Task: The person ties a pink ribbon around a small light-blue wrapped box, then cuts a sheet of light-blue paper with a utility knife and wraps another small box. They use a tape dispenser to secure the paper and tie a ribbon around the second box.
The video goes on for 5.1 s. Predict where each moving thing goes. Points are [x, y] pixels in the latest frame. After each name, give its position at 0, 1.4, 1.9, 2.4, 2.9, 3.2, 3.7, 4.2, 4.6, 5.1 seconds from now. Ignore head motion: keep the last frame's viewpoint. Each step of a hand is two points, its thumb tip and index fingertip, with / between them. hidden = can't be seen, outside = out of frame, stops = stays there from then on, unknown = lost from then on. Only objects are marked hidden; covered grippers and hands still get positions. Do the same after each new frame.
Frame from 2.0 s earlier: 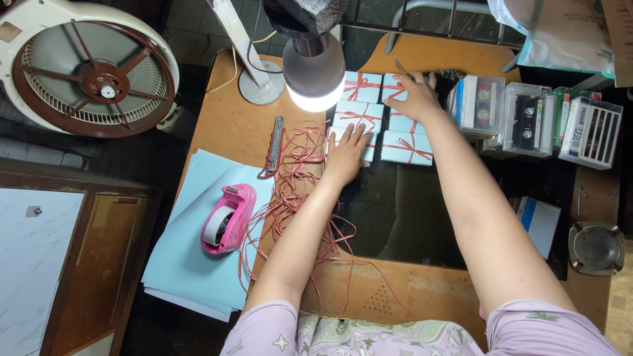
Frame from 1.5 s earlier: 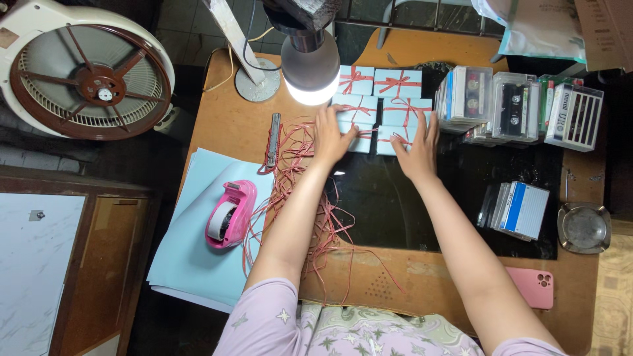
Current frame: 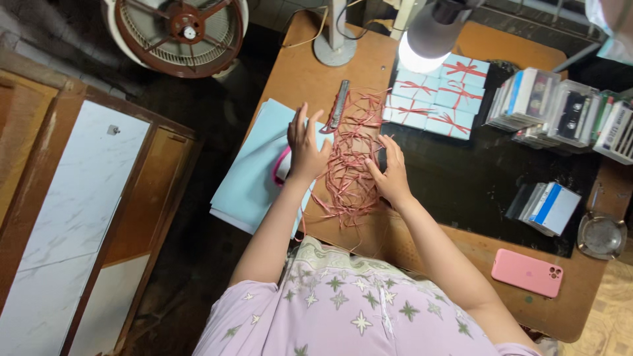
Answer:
light-blue paper sheet: [261, 170] [272, 178] [270, 173] [273, 181] [276, 179] [280, 173] [281, 173] [274, 156] [258, 155] [236, 137]
pink tape dispenser: [284, 166] [284, 166] [284, 166] [284, 166] [284, 166] [289, 155] [290, 153] [296, 157] [285, 158] [298, 158]
left hand: [327, 139]/[320, 112] [273, 136]/[270, 138] [272, 126]/[264, 119] [280, 146]/[272, 133] [283, 137]/[276, 126] [280, 141]/[278, 138] [277, 134]/[273, 131] [241, 132]/[241, 131] [223, 129]/[219, 128] [198, 121]/[200, 134]
right hand: [367, 162]/[379, 137] [311, 122]/[310, 114] [313, 119]/[309, 117] [308, 117]/[303, 112] [308, 114]/[305, 111] [288, 168]/[299, 117] [292, 176]/[301, 125] [299, 180]/[311, 138] [291, 191]/[286, 136] [297, 169]/[288, 164]

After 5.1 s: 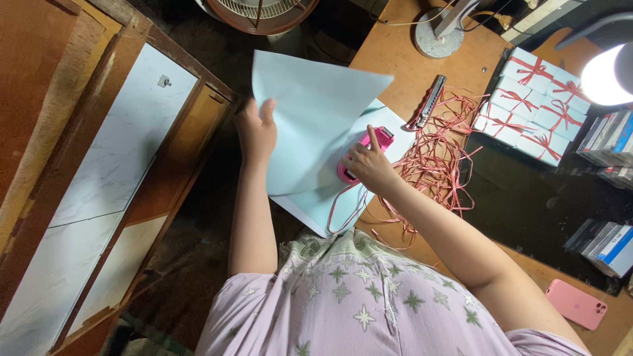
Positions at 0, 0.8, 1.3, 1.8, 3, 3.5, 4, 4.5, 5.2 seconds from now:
light-blue paper sheet: [311, 124] [414, 155] [479, 224] [484, 236] [489, 221] [491, 204] stops
pink tape dispenser: [364, 155] [351, 148] [343, 144] [343, 144] [343, 144] [343, 144] [343, 144] [340, 142] [352, 136]
pink phone case: [576, 305] [576, 305] [576, 305] [576, 305] [562, 311] [529, 224] [481, 205] [493, 199] [493, 199]
left hand: [273, 98]/[268, 112] [356, 125]/[352, 123] [466, 195]/[456, 166] [454, 214]/[498, 223] [458, 229]/[471, 194] [453, 207]/[466, 179] [426, 168]/[432, 140] [339, 117]/[330, 115] [349, 144]/[341, 130]
right hand: [357, 165]/[347, 158] [477, 171]/[449, 168] [507, 218]/[507, 223] [508, 229]/[540, 218] [515, 305]/[525, 272] [510, 242]/[553, 234] [462, 227]/[499, 216] [406, 168]/[410, 157] [374, 130]/[373, 120]

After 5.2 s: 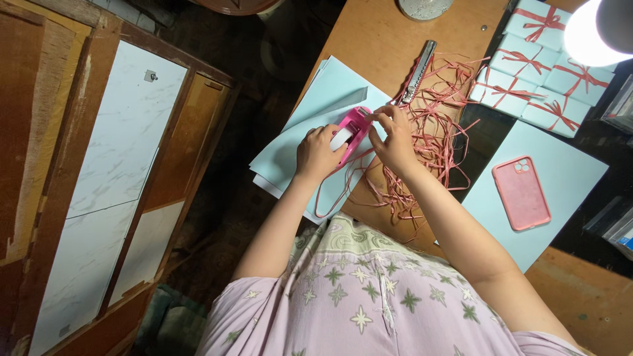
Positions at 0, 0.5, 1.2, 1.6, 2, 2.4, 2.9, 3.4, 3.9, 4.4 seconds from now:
light-blue paper sheet: [522, 198] [522, 198] [522, 198] [522, 198] [522, 198] [522, 198] [522, 198] [522, 198] [507, 216] [505, 212]
pink phone case: [521, 194] [521, 194] [521, 194] [521, 194] [521, 194] [521, 194] [521, 194] [521, 194] [501, 201] [556, 271]
left hand: [345, 146]/[337, 131] [345, 146]/[336, 131] [350, 142]/[339, 129] [353, 139]/[342, 127] [354, 137]/[342, 133] [352, 133]/[344, 130] [359, 136]/[337, 119] [427, 177]/[423, 155] [463, 245]/[481, 209] [479, 248]/[496, 209]
right hand: [371, 129]/[369, 119] [358, 136]/[355, 120] [353, 121]/[358, 106] [357, 117]/[357, 112] [360, 112]/[364, 111] [364, 103]/[367, 103] [381, 97]/[378, 97] [462, 166]/[467, 158] [484, 227]/[519, 200] [519, 282]/[566, 268]

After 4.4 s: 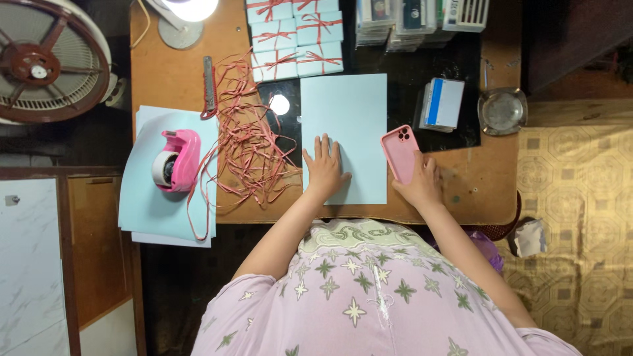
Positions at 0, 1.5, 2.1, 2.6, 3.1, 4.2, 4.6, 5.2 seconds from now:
light-blue paper sheet: [344, 138] [343, 141] [345, 136] [351, 119] [373, 129] [357, 150] [347, 137] [347, 131]
pink phone case: [404, 157] [435, 190] stops
left hand: [349, 178]/[334, 141] [321, 149]/[296, 129] [304, 135]/[304, 130] [295, 130]/[295, 123] [310, 163]/[317, 153] [351, 158]/[337, 132] [324, 135]/[322, 127] [322, 134]/[321, 126]
right hand: [396, 185]/[416, 150] [363, 140]/[383, 114] [377, 137]/[377, 133] [415, 136]/[379, 133] [383, 141]/[389, 122] [379, 145]/[382, 127] [373, 138]/[376, 138] [385, 126]/[383, 129]

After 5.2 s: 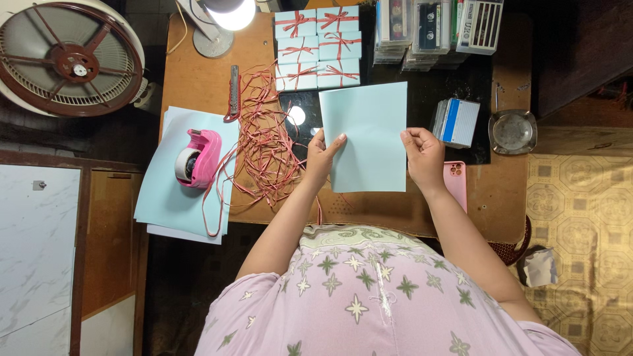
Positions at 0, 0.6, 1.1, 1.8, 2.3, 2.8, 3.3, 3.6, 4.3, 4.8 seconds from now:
light-blue paper sheet: [366, 136] [392, 151] [403, 117] [398, 135] [402, 132] [403, 132] [384, 151] [386, 155] [390, 157] [371, 141]
left hand: [342, 137]/[342, 131] [376, 140]/[381, 112] [353, 128]/[352, 123] [355, 120]/[357, 115] [363, 126]/[364, 119] [360, 125]/[360, 120] [359, 139]/[362, 133] [360, 139]/[363, 132] [362, 139]/[368, 131] [343, 129]/[341, 128]
right hand: [403, 132]/[401, 136] [401, 131]/[398, 128] [432, 123]/[488, 93] [403, 139]/[413, 121] [408, 136]/[417, 118] [409, 137]/[419, 119] [398, 124]/[401, 99] [407, 117]/[402, 113] [410, 110]/[407, 106] [391, 132]/[409, 104]

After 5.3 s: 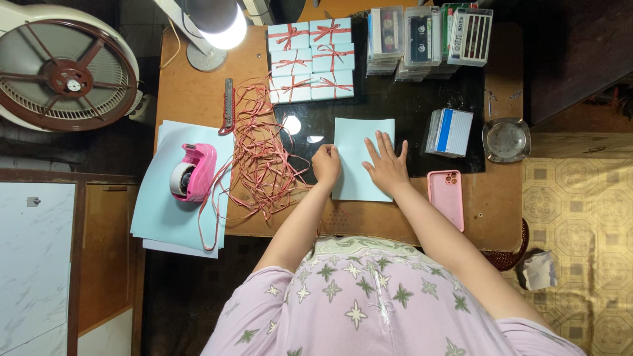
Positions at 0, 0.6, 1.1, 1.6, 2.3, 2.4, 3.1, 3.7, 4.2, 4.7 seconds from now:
light-blue paper sheet: [363, 159] [363, 163] [362, 161] [359, 158] [381, 145] [382, 146] [378, 152] [367, 161] [355, 158] [337, 149]
left hand: [333, 146]/[332, 147] [336, 147]/[335, 146] [336, 145]/[335, 144] [333, 141]/[331, 141] [342, 134]/[343, 130] [342, 135]/[344, 131] [336, 141]/[337, 140] [331, 143]/[329, 142] [315, 133]/[314, 132] [295, 131]/[295, 131]
right hand: [363, 162]/[368, 139] [365, 148]/[379, 130] [359, 150]/[381, 122] [376, 144]/[401, 123] [425, 116]/[416, 117] [429, 116]/[419, 117] [434, 114]/[427, 117] [424, 113]/[426, 117] [397, 143]/[403, 147] [364, 160]/[369, 166]

